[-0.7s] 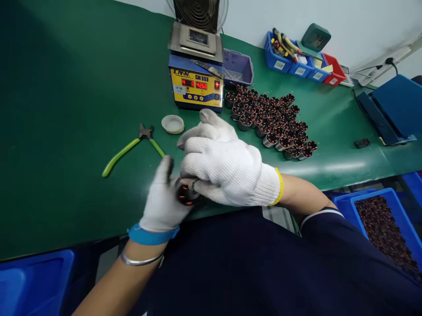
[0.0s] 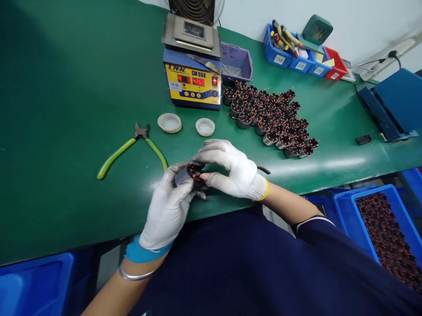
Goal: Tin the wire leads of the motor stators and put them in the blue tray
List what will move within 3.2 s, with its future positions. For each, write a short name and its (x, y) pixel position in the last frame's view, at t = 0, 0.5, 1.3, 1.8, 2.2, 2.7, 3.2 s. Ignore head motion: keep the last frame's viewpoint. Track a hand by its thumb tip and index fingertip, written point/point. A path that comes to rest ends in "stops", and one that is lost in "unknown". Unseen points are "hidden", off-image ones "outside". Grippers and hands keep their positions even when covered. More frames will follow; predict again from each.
copper-wound motor stator: (190, 176) (189, 175) (207, 182) (212, 184) (214, 190) (216, 189) (218, 185)
left hand: (194, 178)/(191, 166) (181, 182)/(184, 161) (189, 176)/(180, 159) (188, 199)/(181, 200) (200, 190)/(191, 200) (157, 172)/(162, 190) (177, 166)/(179, 186)
right hand: (200, 177)/(193, 164) (202, 199)/(207, 180) (202, 199)/(202, 165) (215, 195)/(199, 172) (215, 200)/(203, 177) (217, 200)/(207, 178) (221, 196)/(210, 176)

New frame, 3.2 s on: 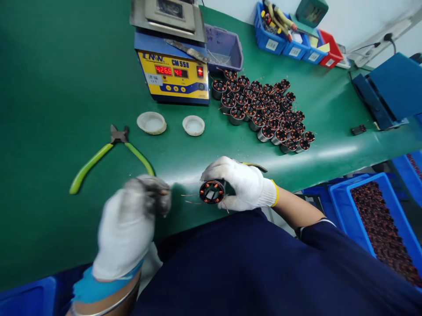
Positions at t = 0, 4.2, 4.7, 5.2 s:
copper-wound motor stator: (265, 133) hidden (260, 135) (179, 192)

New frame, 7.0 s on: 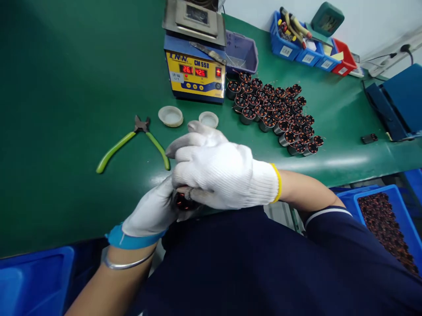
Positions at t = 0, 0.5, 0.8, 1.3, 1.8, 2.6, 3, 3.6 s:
copper-wound motor stator: (185, 198) (186, 179) (184, 176) (211, 177) (214, 180) (214, 182) (218, 177) (226, 122)
right hand: (175, 189)/(177, 186) (202, 180)/(207, 179) (216, 178)/(216, 156) (213, 181)/(207, 163) (213, 187)/(208, 167) (221, 184)/(205, 173) (221, 184)/(210, 165) (231, 134)/(220, 113)

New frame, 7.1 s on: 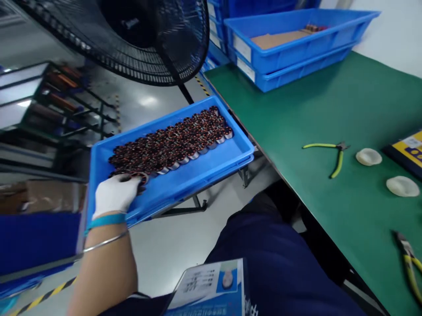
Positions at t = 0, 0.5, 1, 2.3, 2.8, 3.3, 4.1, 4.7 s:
copper-wound motor stator: hidden hidden (398, 247) (407, 221) (403, 207) (404, 233) (415, 240) (414, 239)

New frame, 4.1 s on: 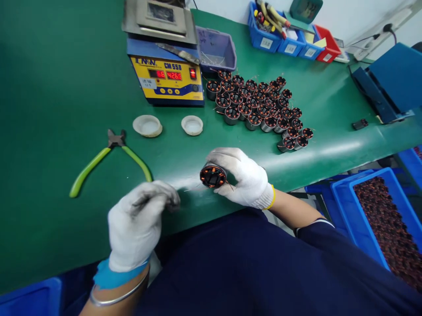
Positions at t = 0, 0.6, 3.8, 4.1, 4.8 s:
copper-wound motor stator: (214, 176) (211, 178) hidden (206, 94) (193, 197)
left hand: (174, 187)/(174, 198) (179, 177)/(177, 183) (146, 212)/(141, 206) (180, 196)/(168, 181) (210, 200)/(202, 184)

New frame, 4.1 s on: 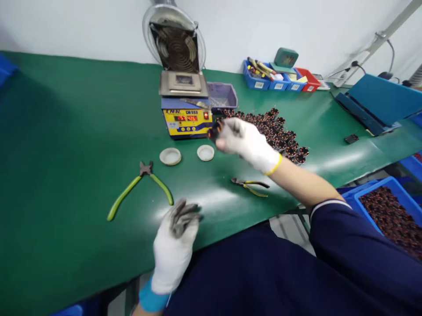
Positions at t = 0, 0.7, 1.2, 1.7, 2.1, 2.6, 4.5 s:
copper-wound motor stator: (217, 132) (207, 215) (211, 222) (214, 226) (214, 226) (213, 225) hidden
yellow-and-black wire cutters: (250, 185) (247, 185) (254, 186) (237, 199) (239, 201) (241, 184) hidden
left hand: (197, 214)/(185, 202) (223, 216)/(214, 202) (226, 222)/(215, 206) (227, 232)/(221, 209) stops
right hand: (210, 139)/(215, 128) (257, 196)/(252, 181) (260, 193)/(245, 184) (247, 204)/(230, 200) (245, 205)/(231, 203) (245, 188)/(237, 183) unknown

